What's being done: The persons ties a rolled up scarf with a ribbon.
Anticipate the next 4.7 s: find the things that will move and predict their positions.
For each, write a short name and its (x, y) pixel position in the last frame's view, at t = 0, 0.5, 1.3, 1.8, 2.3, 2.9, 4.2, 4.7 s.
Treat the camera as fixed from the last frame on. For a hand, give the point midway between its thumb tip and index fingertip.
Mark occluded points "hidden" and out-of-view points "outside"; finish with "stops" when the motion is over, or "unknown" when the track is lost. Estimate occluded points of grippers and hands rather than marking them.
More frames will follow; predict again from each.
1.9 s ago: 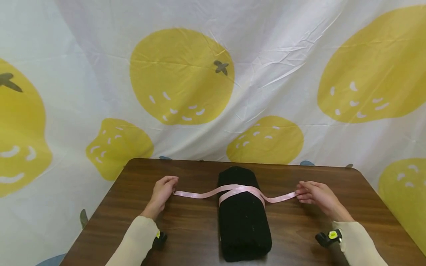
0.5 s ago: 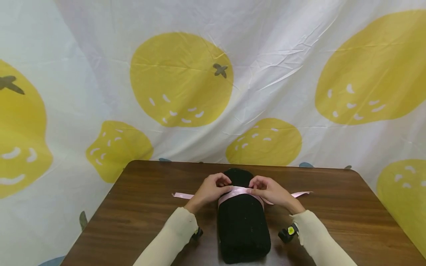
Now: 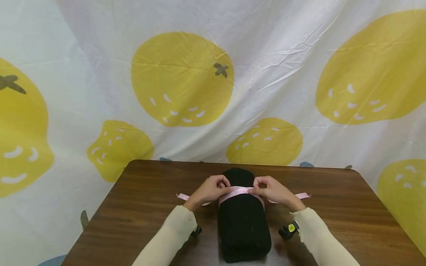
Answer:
left hand: (232, 185) (231, 187) (228, 187) (226, 190) (222, 193) (219, 197) (220, 195) (220, 193)
right hand: (253, 188) (255, 186) (257, 188) (259, 191) (263, 194) (266, 199) (266, 200) (262, 196)

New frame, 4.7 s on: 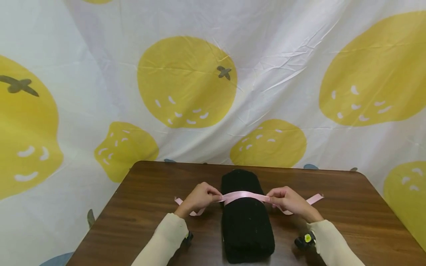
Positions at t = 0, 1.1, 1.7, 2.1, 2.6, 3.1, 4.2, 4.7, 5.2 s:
left hand: (224, 194) (223, 185) (223, 178) (223, 177) (228, 175) (236, 174) (243, 175) (239, 175) (238, 177)
right hand: (266, 197) (265, 189) (262, 183) (263, 180) (262, 177) (251, 178) (245, 181) stops

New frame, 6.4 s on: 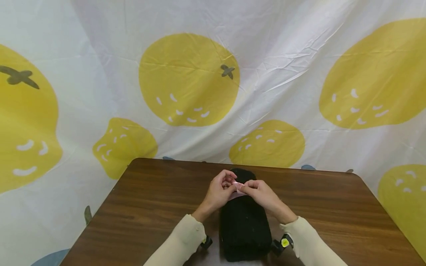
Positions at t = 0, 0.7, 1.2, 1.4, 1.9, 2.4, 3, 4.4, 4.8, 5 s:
right hand: (240, 186) (243, 185) (243, 186) (243, 186) (244, 185) (245, 176) (248, 178) (253, 173) stops

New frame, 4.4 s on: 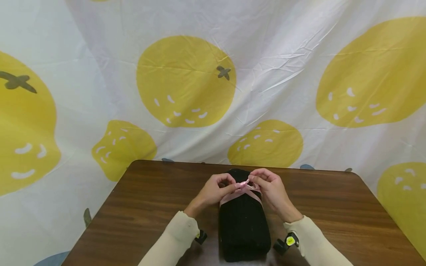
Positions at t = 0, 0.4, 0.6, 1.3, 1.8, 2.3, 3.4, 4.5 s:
left hand: (239, 184) (238, 186) (237, 185) (236, 185) (232, 191) (232, 188) (224, 186) (220, 187)
right hand: (250, 173) (251, 174) (251, 174) (251, 175) (250, 178) (256, 180) (260, 186) (266, 187)

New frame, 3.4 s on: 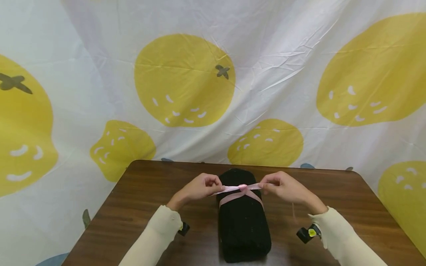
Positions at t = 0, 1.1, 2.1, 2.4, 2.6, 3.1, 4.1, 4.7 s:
left hand: (224, 187) (219, 187) (215, 187) (214, 188) (213, 189) (210, 190) (207, 196) (207, 197)
right hand: (260, 186) (266, 187) (270, 190) (271, 190) (272, 190) (275, 192) (277, 198) (277, 199)

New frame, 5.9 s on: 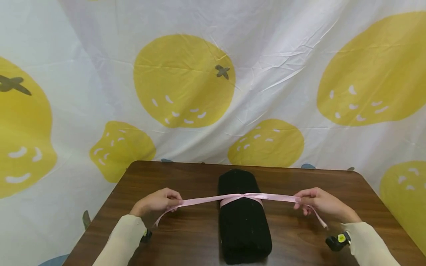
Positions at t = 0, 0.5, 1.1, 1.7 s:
left hand: (186, 201) (182, 197) (176, 197) (174, 197)
right hand: (292, 197) (300, 198) stops

